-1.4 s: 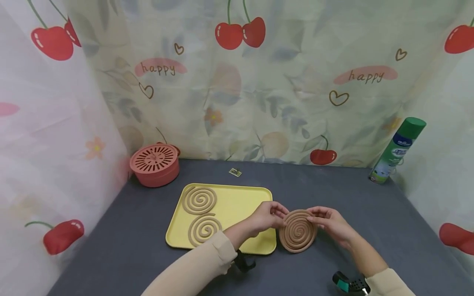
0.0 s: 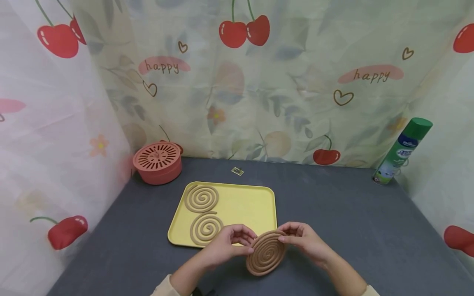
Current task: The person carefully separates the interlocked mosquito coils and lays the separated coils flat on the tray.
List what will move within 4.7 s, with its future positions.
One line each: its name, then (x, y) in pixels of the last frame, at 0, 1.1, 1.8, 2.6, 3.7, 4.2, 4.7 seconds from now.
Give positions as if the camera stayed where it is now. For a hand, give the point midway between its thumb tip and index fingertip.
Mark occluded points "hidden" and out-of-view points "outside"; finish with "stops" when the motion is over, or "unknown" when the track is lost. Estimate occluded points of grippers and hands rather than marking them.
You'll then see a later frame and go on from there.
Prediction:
brown spiral mosquito coil: (267, 252) (250, 262) (248, 262) (247, 264) stops
brown spiral mosquito coil: (267, 252) (250, 262) (248, 263) (247, 265) stops
right hand: (276, 232) (260, 240) (257, 241) (266, 246) (265, 253) (264, 255) (264, 257)

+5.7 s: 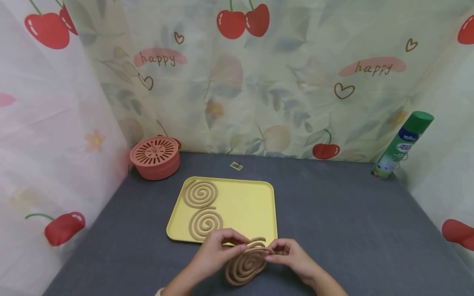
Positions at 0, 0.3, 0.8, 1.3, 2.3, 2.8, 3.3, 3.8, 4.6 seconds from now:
brown spiral mosquito coil: (245, 261) (246, 262) (245, 263) (245, 261) (246, 261) (245, 260) (245, 256) (240, 235) (235, 199)
brown spiral mosquito coil: (247, 265) (249, 265) (248, 265) (248, 263) (250, 264) (250, 263) (253, 262) (257, 258) (259, 255)
left hand: (248, 241) (248, 241) (248, 242) (247, 240) (249, 242) (248, 240) (243, 232) (236, 212) (229, 179)

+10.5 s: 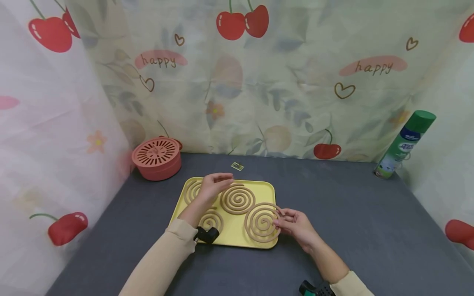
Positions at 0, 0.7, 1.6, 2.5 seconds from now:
brown spiral mosquito coil: (263, 223) (260, 224) (253, 227) (250, 229)
left hand: (233, 176) (224, 182) (223, 199) (224, 200)

